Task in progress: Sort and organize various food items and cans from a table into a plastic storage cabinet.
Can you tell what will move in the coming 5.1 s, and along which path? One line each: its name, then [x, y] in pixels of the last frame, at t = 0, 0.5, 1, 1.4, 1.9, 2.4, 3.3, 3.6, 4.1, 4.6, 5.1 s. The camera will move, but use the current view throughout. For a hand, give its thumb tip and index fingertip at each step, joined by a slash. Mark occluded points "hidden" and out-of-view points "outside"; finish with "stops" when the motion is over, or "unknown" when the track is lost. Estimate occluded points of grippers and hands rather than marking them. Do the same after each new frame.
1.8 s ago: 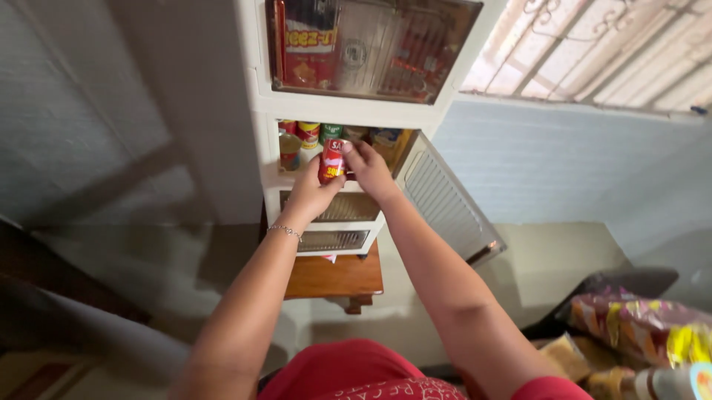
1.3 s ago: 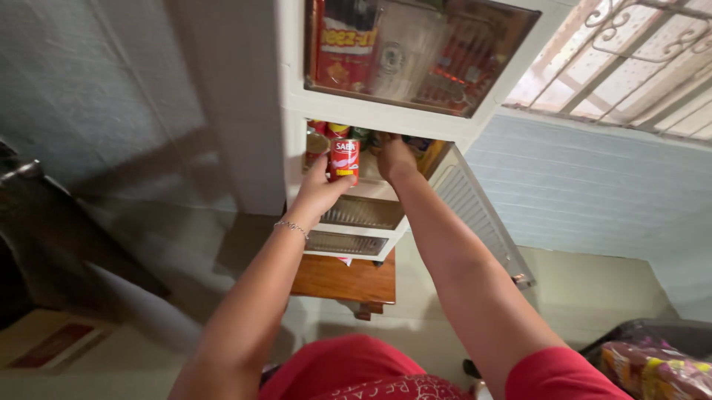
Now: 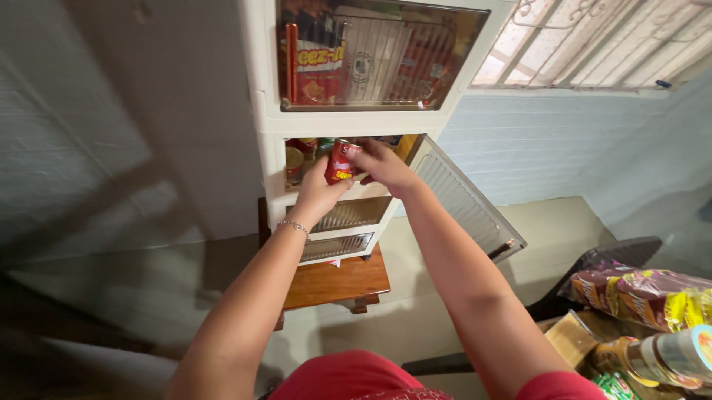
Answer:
red Saba can: [342, 161] [372, 158] [366, 151] stops
green-labelled can with dark top: hidden [332, 163] [345, 164] [348, 164] [343, 163] [338, 163] [341, 162] [339, 163] [339, 163] [344, 163] [346, 165]
short yellow-labelled can: [408, 158] [408, 158] [408, 158] [408, 158] [408, 158] [408, 158] [389, 155] hidden hidden hidden hidden
left hand: [353, 180]/[341, 159] [350, 185]/[329, 157] [351, 203]/[335, 156] [349, 202]/[331, 155] [343, 201]/[326, 154] [337, 195]/[324, 154] [333, 197]/[337, 160] [335, 197]/[334, 161] [330, 198]/[335, 163] [340, 197]/[332, 173] [336, 194]/[314, 152]
right hand: [350, 152]/[348, 144] [364, 159]/[390, 135] [367, 148]/[372, 132] [365, 122]/[358, 125] [369, 122]/[363, 129] [337, 166]/[339, 151] [387, 155]/[400, 135] [379, 157]/[400, 128] [394, 139]/[418, 126] [367, 115]/[362, 116] [358, 114]/[350, 113]

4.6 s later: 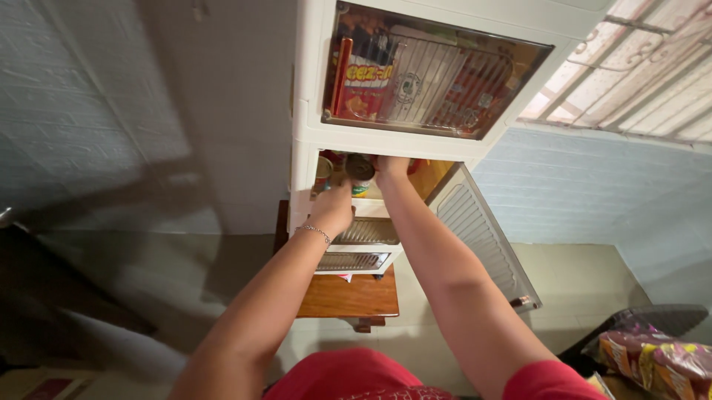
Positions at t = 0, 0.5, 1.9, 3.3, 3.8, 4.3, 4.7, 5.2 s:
left hand: [351, 209]/[346, 183] [348, 205]/[332, 160] [346, 214]/[345, 172] [356, 225]/[357, 212] [371, 231]/[387, 204] [394, 227]/[395, 207] [515, 301]/[535, 268] outside
right hand: [388, 130]/[383, 131] [380, 128]/[371, 126] [401, 163]/[404, 149] [384, 233]/[385, 211] [399, 253]/[396, 239] [422, 266]/[422, 245] [534, 322]/[550, 295] outside

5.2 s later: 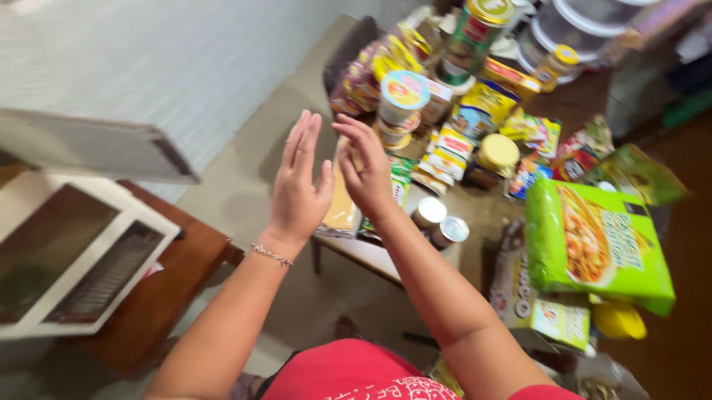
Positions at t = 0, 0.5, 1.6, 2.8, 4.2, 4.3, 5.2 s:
jar with pale yellow lid: [493, 160] [493, 160] [504, 146] [442, 163] [469, 195] stops
Purefoods luncheon meat tin: hidden hidden hidden [490, 152] [483, 137] [467, 142] [263, 187]
left hand: [327, 163]/[315, 117] [439, 214]/[453, 183] [441, 207]/[453, 174] [447, 175]/[441, 151] [450, 155]/[447, 149] [432, 136]/[442, 139] [224, 187]/[241, 174]
right hand: [343, 149]/[337, 126] [451, 210]/[464, 188] [491, 152]/[518, 140] [490, 167]/[503, 141] [507, 123]/[502, 127] [491, 124]/[486, 126] [272, 184]/[264, 156]

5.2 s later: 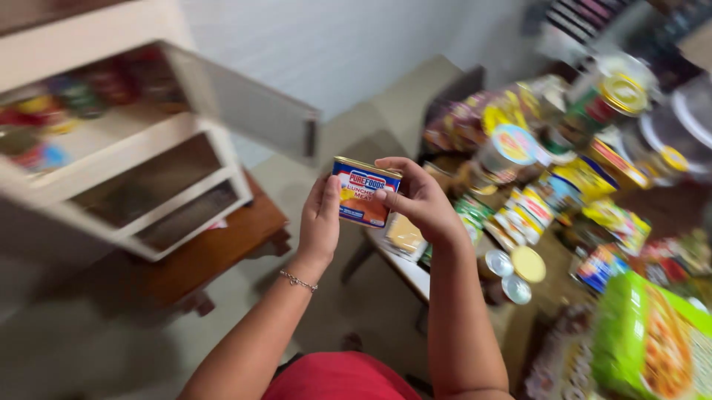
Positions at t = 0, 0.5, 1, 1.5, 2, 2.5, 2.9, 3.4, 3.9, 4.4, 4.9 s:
Purefoods luncheon meat tin: [364, 192] [160, 190] [66, 124] [79, 137] [72, 137] [68, 141] [91, 148] stops
left hand: [331, 181]/[345, 174] [114, 186]/[128, 166] [43, 159]/[20, 127] [61, 165]/[31, 135] [69, 173]/[35, 142] [78, 177]/[44, 140] [171, 188]/[143, 140] [305, 210]/[294, 159] [439, 248]/[436, 197] [495, 282]/[499, 241] [499, 292]/[502, 252]
right hand: [380, 193]/[377, 166] [166, 196]/[170, 168] [83, 139]/[62, 101] [101, 146]/[83, 119] [96, 146]/[75, 121] [105, 142]/[95, 104] [170, 148]/[165, 129] [301, 168]/[299, 153] [444, 213]/[447, 199] [488, 282]/[514, 260] [495, 274]/[514, 258]

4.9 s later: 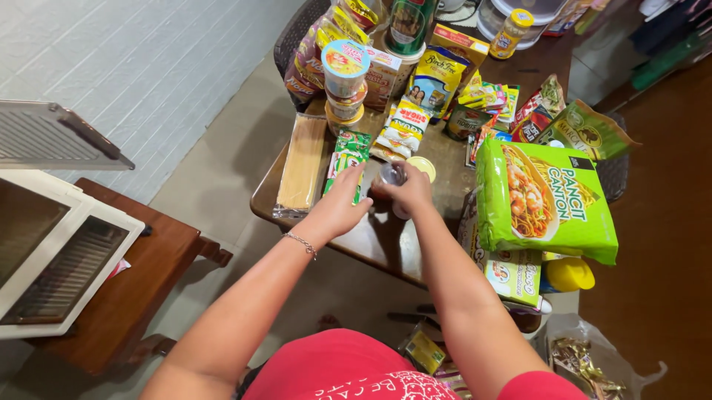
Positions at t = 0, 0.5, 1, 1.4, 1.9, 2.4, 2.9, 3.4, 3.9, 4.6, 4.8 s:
small red and yellow can: [389, 177] [366, 164] [363, 174] [353, 176] [326, 177] [234, 193] [34, 270] outside outside outside outside
small white and red can: [402, 210] [402, 210] [405, 200] [399, 197] [363, 182] [254, 186] outside outside outside outside outside
left hand: [369, 202]/[360, 164] [363, 158]/[359, 157] [368, 166]/[347, 155] [358, 171]/[345, 159] [325, 172]/[312, 167] [218, 190]/[218, 183] outside/[10, 267] outside outside outside outside
right hand: [381, 186]/[394, 163] [375, 183]/[379, 156] [396, 207]/[400, 186] [398, 198]/[402, 184] [368, 160]/[371, 175] [273, 152]/[274, 168] [22, 229]/[43, 209] outside outside outside outside

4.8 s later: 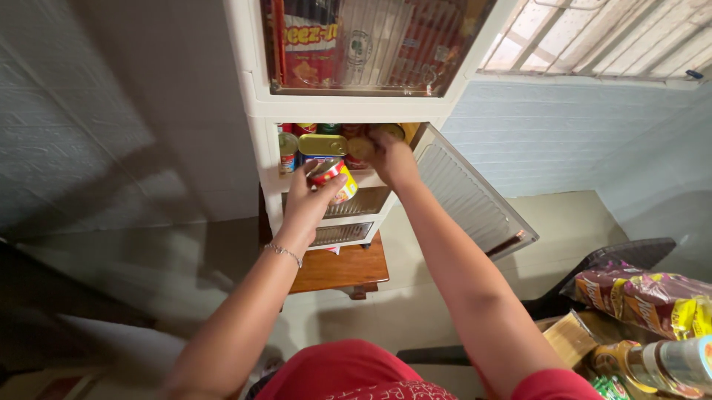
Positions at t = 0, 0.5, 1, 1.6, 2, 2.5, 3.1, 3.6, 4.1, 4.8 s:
Purefoods luncheon meat tin: [323, 149] [323, 149] [323, 149] [336, 155] [337, 152] [339, 154] [339, 153] [334, 165] [326, 187] [324, 191]
small red and yellow can: [334, 181] [356, 178] [371, 167] [383, 149] [380, 145] [372, 143] [367, 143] [361, 144] [342, 139] [334, 139]
left hand: [342, 177]/[321, 162] [362, 192]/[336, 151] [362, 181]/[329, 142] [328, 164]/[330, 132] [326, 162]/[330, 134] [331, 163]/[333, 140] [331, 167]/[327, 133] [340, 179]/[322, 142] [329, 205]/[317, 167] [323, 206]/[316, 169]
right hand: [365, 153]/[372, 131] [359, 183]/[354, 158] [378, 162]/[379, 148] [385, 150]/[390, 133] [380, 147]/[390, 126] [378, 141]/[382, 123] [376, 137]/[381, 123] [373, 129]/[375, 116] [357, 121]/[354, 117] [351, 127]/[350, 117]

